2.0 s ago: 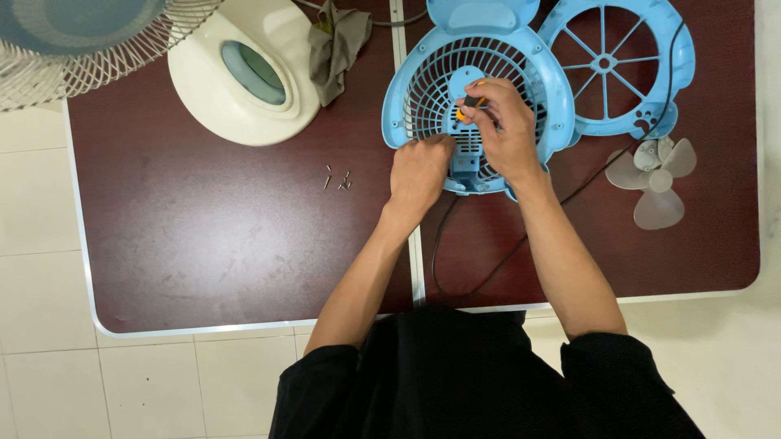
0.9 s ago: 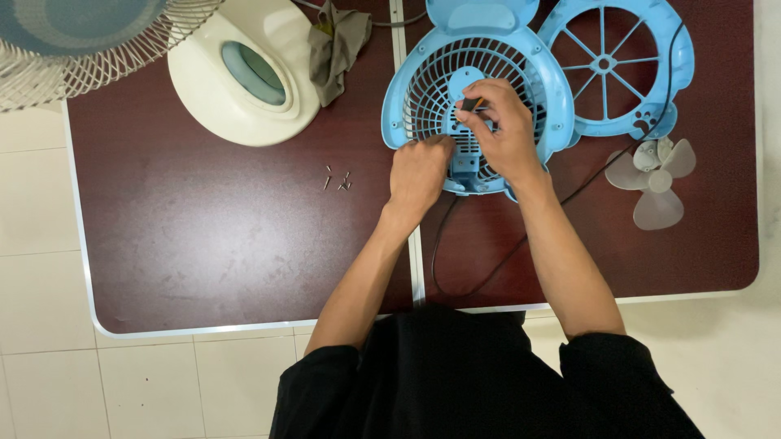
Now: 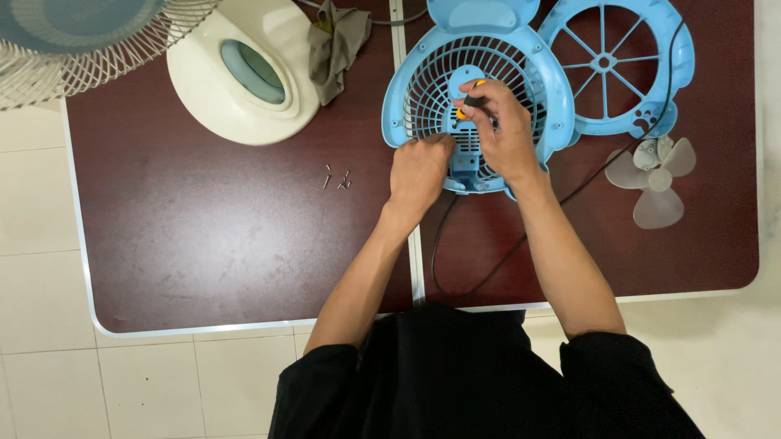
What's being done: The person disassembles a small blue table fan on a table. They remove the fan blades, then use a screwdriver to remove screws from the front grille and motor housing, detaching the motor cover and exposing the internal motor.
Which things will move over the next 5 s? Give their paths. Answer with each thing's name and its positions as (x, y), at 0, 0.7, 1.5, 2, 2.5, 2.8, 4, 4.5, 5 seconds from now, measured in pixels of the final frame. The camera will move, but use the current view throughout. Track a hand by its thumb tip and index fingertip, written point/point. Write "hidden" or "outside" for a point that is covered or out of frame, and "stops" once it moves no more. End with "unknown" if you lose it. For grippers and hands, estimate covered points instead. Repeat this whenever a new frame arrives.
orange and black screwdriver: (471, 101) (469, 102) (466, 105) (469, 105) (470, 105) (473, 104) (526, 99) stops
left hand: (443, 151)/(446, 152) (444, 150)/(446, 153) (443, 151)/(444, 153) (447, 149)/(446, 151) (444, 150)/(444, 152) (447, 149)/(444, 151) (472, 163)/(463, 91) stops
right hand: (468, 107)/(473, 92) (467, 110)/(470, 95) (461, 112)/(468, 95) (460, 112)/(470, 97) (461, 111)/(472, 96) (465, 108)/(478, 90) (514, 96)/(526, 66) (511, 99)/(524, 65) (507, 100)/(518, 74)

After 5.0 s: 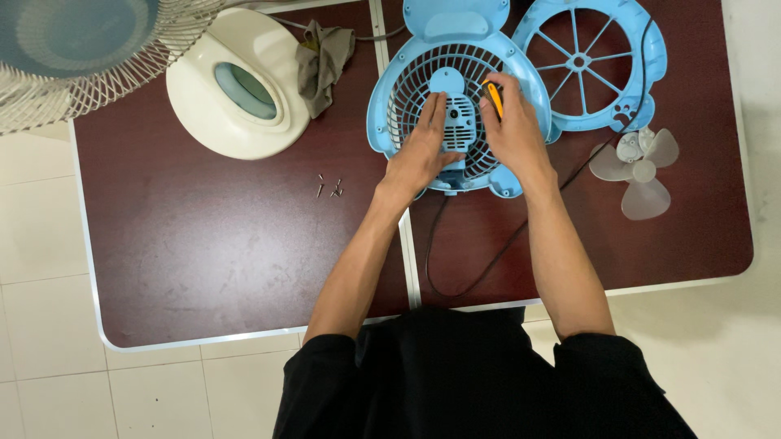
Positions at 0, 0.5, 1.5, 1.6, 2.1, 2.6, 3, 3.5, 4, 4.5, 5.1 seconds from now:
orange and black screwdriver: (495, 101) (483, 112) (504, 97) (504, 97) (498, 103) (504, 105) (518, 104) (512, 104) (435, 160) (509, 123) (474, 112)
small blue slotted motor cover: (455, 121) (456, 120) (453, 100) (453, 100) (454, 100) (459, 105) (467, 98) (457, 95) (421, 114) (424, 122) (427, 126)
left hand: (460, 160)/(441, 91) (461, 161)/(444, 95) (465, 143)/(434, 70) (464, 143)/(432, 69) (465, 148)/(439, 68) (469, 147)/(433, 67) (453, 115)/(441, 84) (397, 97)/(436, 92) (381, 102)/(423, 81) (392, 101)/(432, 84) (401, 103)/(442, 90)
right hand: (482, 100)/(491, 75) (470, 119)/(488, 104) (483, 95)/(503, 81) (487, 96)/(505, 75) (474, 103)/(485, 93) (476, 107)/(484, 91) (486, 108)/(492, 87) (476, 110)/(489, 83) (424, 157)/(418, 137) (478, 113)/(488, 96) (448, 119)/(461, 102)

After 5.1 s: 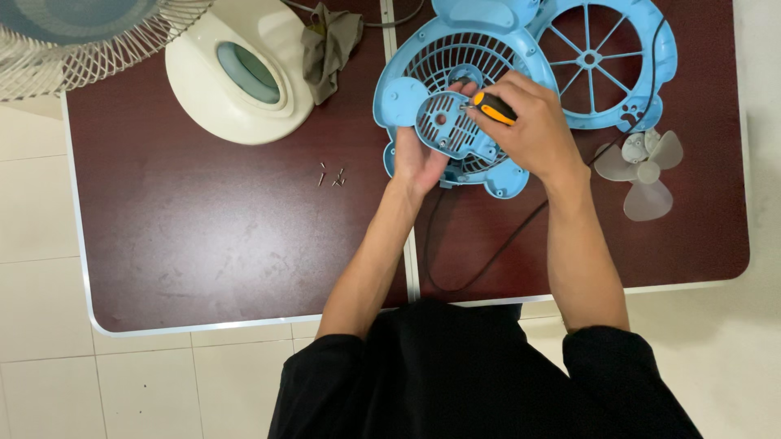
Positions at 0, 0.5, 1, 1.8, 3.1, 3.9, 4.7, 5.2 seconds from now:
orange and black screwdriver: (495, 110) (509, 101) (503, 127) (540, 109) (528, 121) (543, 165) (689, 196) (657, 216)
small blue slotted motor cover: (444, 121) (441, 119) (434, 115) (474, 68) (464, 95) (508, 93) (628, 170) (624, 211)
few small metal screws: hidden hidden hidden (419, 122) hidden (341, 164) stops
left hand: (416, 95)/(458, 84) (410, 94)/(452, 81) (398, 96)/(442, 81) (412, 99)/(429, 85) (340, 158)/(344, 137) (488, 171)/(442, 110) (616, 219)/(620, 133) (613, 249)/(619, 184)
right hand: (468, 116)/(483, 98) (475, 101)/(489, 90) (460, 149)/(479, 103) (502, 108)/(518, 85) (501, 110)/(511, 104) (563, 114)/(539, 123) (676, 178)/(673, 179) (637, 203)/(644, 199)

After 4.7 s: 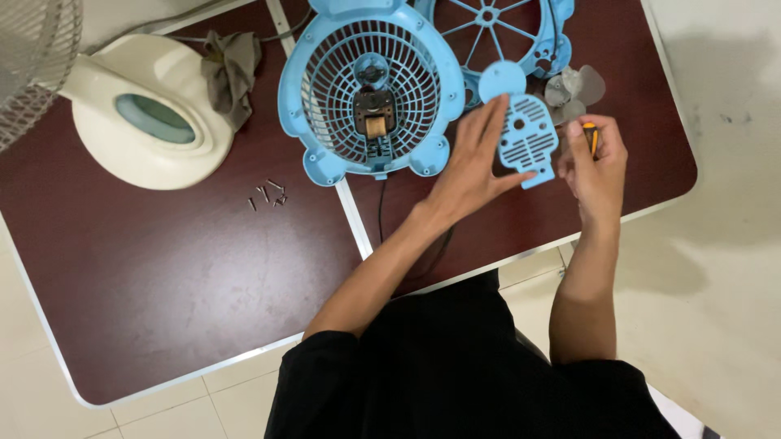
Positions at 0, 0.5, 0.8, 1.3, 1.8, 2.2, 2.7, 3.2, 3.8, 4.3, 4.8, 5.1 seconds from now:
orange and black screwdriver: (591, 139) (578, 162) (580, 157) (578, 127) (573, 122) (571, 116) (471, 96) (472, 83) (474, 84) stops
small blue slotted motor cover: (524, 129) (544, 166) (545, 153) (521, 131) (522, 126) (529, 128) stops
left hand: (528, 180)/(501, 96) (547, 206)/(534, 140) (545, 190)/(533, 128) (525, 164)/(505, 104) (529, 162)/(507, 102) (523, 166)/(525, 136) (324, 114)/(322, 102) (403, 122)/(405, 111) (399, 120)/(406, 115) (396, 114)/(402, 112) (398, 119)/(402, 119) (400, 113)/(407, 113)
right hand: (573, 125)/(573, 125) (555, 155)/(563, 148) (552, 154)/(566, 140) (557, 123)/(574, 110) (554, 114)/(570, 104) (551, 104)/(564, 96) (447, 94)/(462, 80) (447, 82)/(454, 66) stops

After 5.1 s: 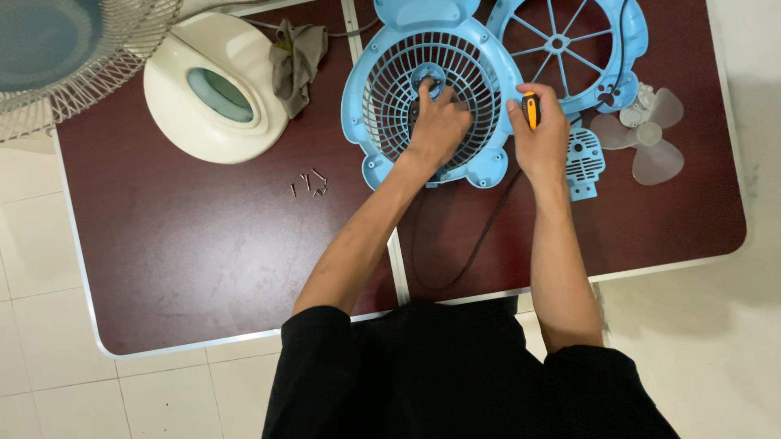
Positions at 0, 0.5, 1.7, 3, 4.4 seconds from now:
orange and black screwdriver: (532, 112) (530, 111) (490, 127) (477, 88) (472, 93)
left hand: (454, 124)/(461, 125) (488, 140)/(489, 123) (314, 189)/(309, 181) (437, 138)/(436, 123) (449, 168)/(436, 136)
right hand: (510, 102)/(520, 91) (509, 100)/(519, 86) (468, 122)/(475, 110) (466, 93)/(487, 64) (464, 97)/(479, 70)

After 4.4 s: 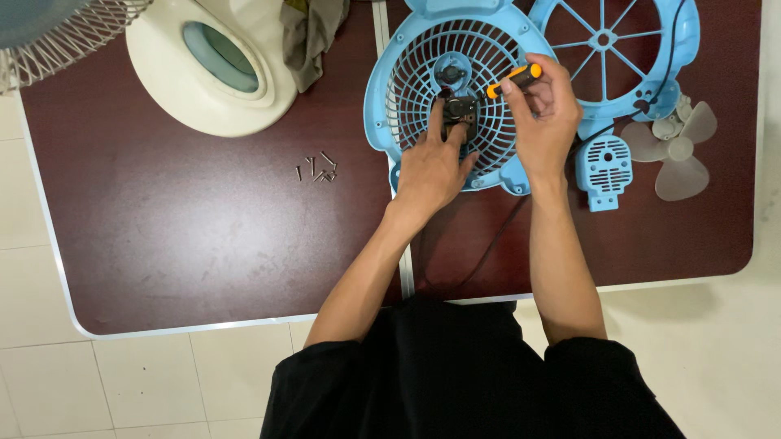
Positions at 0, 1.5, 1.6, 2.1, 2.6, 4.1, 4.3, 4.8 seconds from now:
orange and black screwdriver: (514, 80) (513, 82) (513, 82) (513, 59) (501, 47) (485, 53) (481, 52) (487, 51)
left hand: (475, 158)/(464, 122) (460, 140)/(453, 112) (458, 139)/(451, 108) (447, 143)/(455, 108) (449, 135)/(460, 71) (445, 137)/(457, 75) (440, 135)/(457, 73) (435, 130)/(456, 74)
right hand: (505, 84)/(526, 56) (506, 88)/(530, 60) (507, 88)/(531, 61) (506, 69)/(522, 45) (497, 56)/(509, 29) (485, 55)/(487, 31) (479, 56)/(482, 29) (484, 53)/(491, 35)

